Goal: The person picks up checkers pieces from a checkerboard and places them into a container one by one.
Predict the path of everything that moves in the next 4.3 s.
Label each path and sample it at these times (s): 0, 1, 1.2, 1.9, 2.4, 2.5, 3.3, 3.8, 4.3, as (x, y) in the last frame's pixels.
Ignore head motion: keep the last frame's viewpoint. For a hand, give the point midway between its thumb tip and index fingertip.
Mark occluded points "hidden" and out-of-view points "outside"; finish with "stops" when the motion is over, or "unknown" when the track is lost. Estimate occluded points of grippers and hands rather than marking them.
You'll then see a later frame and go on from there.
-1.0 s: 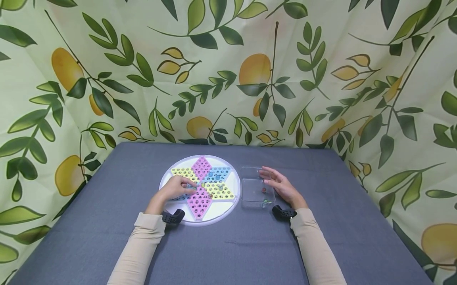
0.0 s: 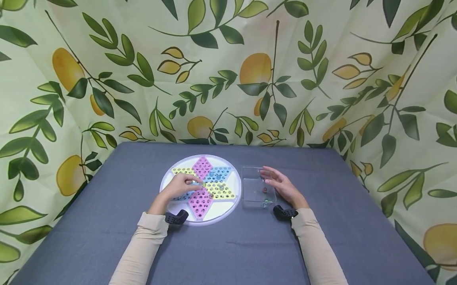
clear glass marble: (201, 184) (216, 178) (216, 177) (226, 178) (232, 178) (233, 178) (241, 185) (243, 187) hidden
left hand: (202, 187) (216, 181) (218, 180) (228, 180) (234, 180) (236, 180) (245, 186) (247, 189) (248, 190)

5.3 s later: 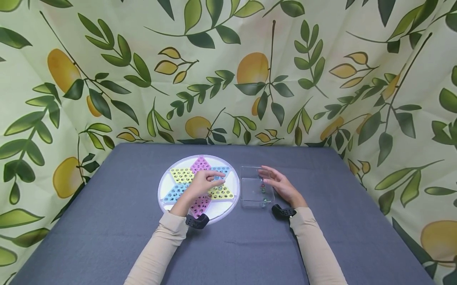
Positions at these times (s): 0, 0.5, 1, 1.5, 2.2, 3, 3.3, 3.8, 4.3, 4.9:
left hand: (226, 180) (220, 179) (212, 178) (208, 180) (206, 184) (204, 187) (204, 187) (204, 186) (205, 184) (210, 183)

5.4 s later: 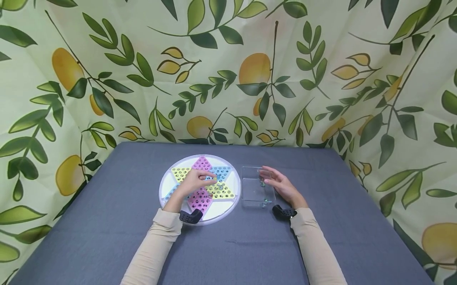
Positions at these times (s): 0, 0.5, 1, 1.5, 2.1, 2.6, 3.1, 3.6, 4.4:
yellow glass marble: (215, 178) (225, 178) (232, 178) (236, 180) (242, 185) (244, 186) (254, 187) (264, 189) (264, 189)
left hand: (217, 181) (227, 180) (235, 181) (239, 183) (245, 187) (247, 189) (248, 190) (240, 185) (223, 185)

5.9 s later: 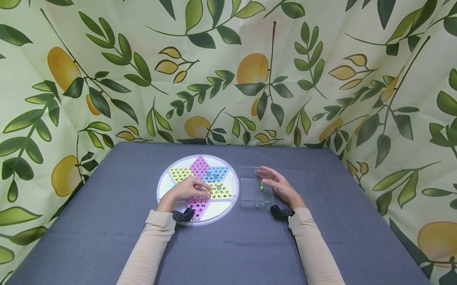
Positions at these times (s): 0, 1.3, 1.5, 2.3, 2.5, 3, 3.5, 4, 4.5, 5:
red glass marble: (209, 195) (210, 194) (212, 190) (221, 180) (223, 180) (231, 180) (238, 183) (243, 187) (244, 190) (262, 192)
left hand: (211, 195) (211, 197) (212, 193) (223, 183) (225, 183) (234, 183) (242, 186) (246, 191) (246, 193) (242, 189)

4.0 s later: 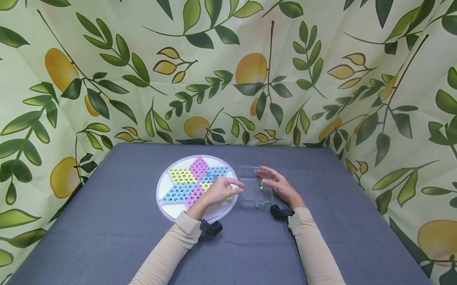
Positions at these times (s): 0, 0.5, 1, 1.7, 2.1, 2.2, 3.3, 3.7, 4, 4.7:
red glass marble: (242, 187) (243, 190) (261, 191) stops
left hand: (245, 191) (246, 194) (242, 190) (229, 183) (227, 185) (226, 185) (222, 190) stops

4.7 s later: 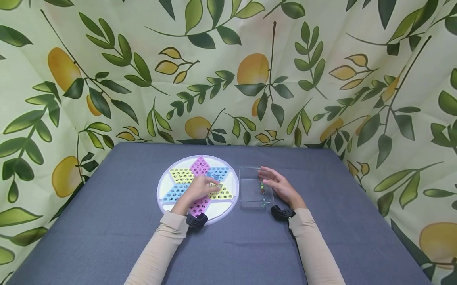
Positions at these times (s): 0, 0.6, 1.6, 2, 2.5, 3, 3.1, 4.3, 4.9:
clear glass marble: (220, 187) (224, 182) (237, 182) (239, 183) (242, 187) (243, 191) (243, 191) hidden hidden
left hand: (222, 188) (226, 184) (239, 184) (241, 185) (245, 190) (245, 193) (245, 193) (236, 185) (227, 180)

